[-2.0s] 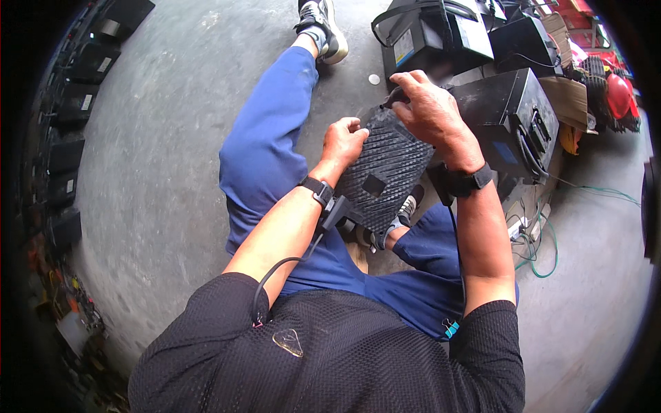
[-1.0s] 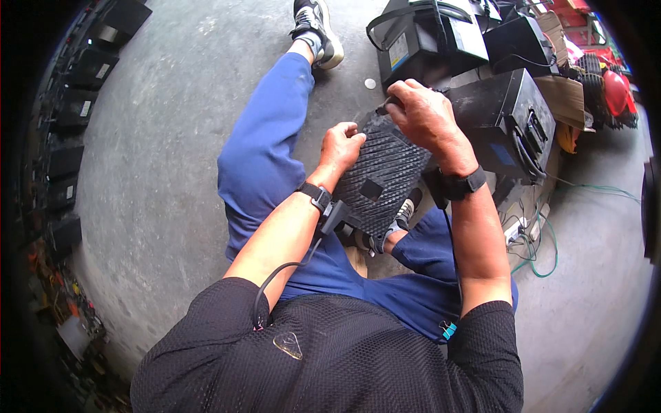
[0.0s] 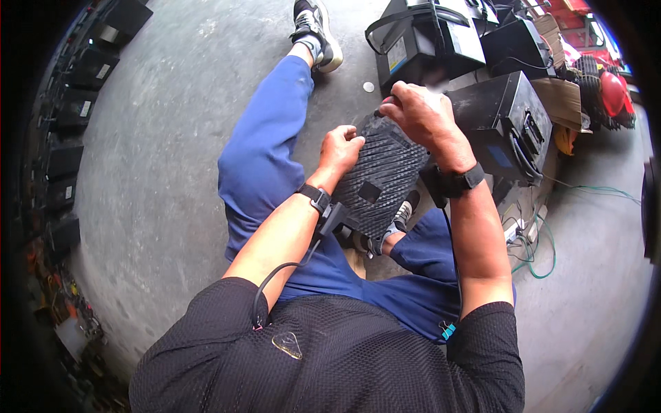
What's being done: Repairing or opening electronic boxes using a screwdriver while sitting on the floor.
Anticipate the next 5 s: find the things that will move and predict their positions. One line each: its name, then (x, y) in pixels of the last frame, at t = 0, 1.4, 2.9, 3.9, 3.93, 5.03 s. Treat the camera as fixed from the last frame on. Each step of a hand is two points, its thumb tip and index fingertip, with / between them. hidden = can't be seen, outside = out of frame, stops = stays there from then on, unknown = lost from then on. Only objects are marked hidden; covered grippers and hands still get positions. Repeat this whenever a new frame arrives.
screwdriver with black and red handle: (385, 105) hidden hidden (563, 107) (564, 115) (544, 145)
left hand: (361, 139)/(354, 129) (356, 142)/(349, 131) (356, 143)/(348, 133) (343, 140)/(335, 130) (342, 140)/(335, 131) (340, 143)/(333, 139)
right hand: (387, 109)/(398, 101) (383, 118)/(394, 103) (381, 117)/(394, 106) (587, 129)/(581, 120) (590, 139)/(585, 130) (570, 162)/(565, 159)

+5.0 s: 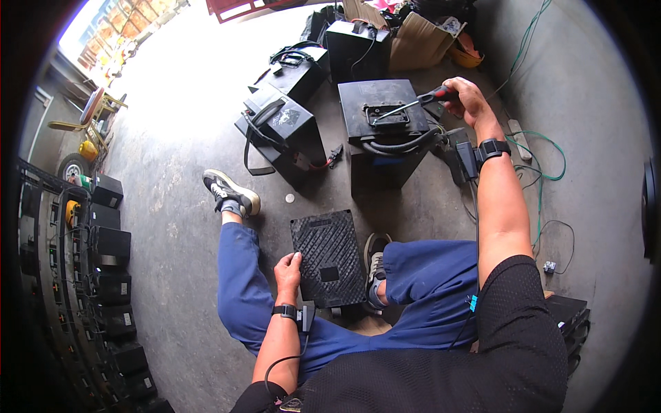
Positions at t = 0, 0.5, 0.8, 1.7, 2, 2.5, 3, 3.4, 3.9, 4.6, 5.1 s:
screwdriver with black and red handle: (418, 101) (422, 97) (414, 84) (308, 202) (311, 199) (310, 202) (307, 203) (307, 212) (317, 264) (317, 287) (321, 304)
left hand: (299, 253)/(296, 253) (299, 253)/(296, 252) (296, 248)/(291, 247) (297, 253)/(297, 240) (295, 251)/(297, 237) (291, 249)/(294, 240) (288, 247)/(288, 239) (290, 252)/(290, 242) (325, 289)/(329, 271) (292, 265)/(291, 258) (292, 264)/(291, 258)
right hand: (449, 81)/(445, 84) (454, 77)/(448, 81) (450, 65)/(442, 64) (314, 162)/(310, 165) (319, 158)/(315, 160) (319, 163)/(315, 163) (317, 165)/(312, 164) (311, 177)/(317, 178) (320, 245)/(322, 234) (324, 285)/(320, 270) (329, 313)/(317, 300)

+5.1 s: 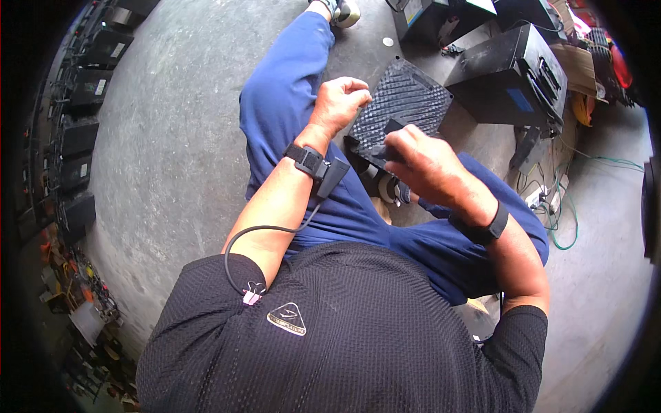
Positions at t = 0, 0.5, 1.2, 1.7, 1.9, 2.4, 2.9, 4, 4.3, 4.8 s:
left hand: (367, 94)/(367, 88) (365, 97)/(365, 93) (360, 101)/(359, 97) (361, 102)/(361, 99) stops
right hand: (391, 169)/(393, 147) (360, 167)/(363, 164) (356, 166)/(356, 156) (356, 162)/(362, 152) (357, 168)/(361, 156) (360, 169)/(366, 156) (360, 167)/(364, 157) stops

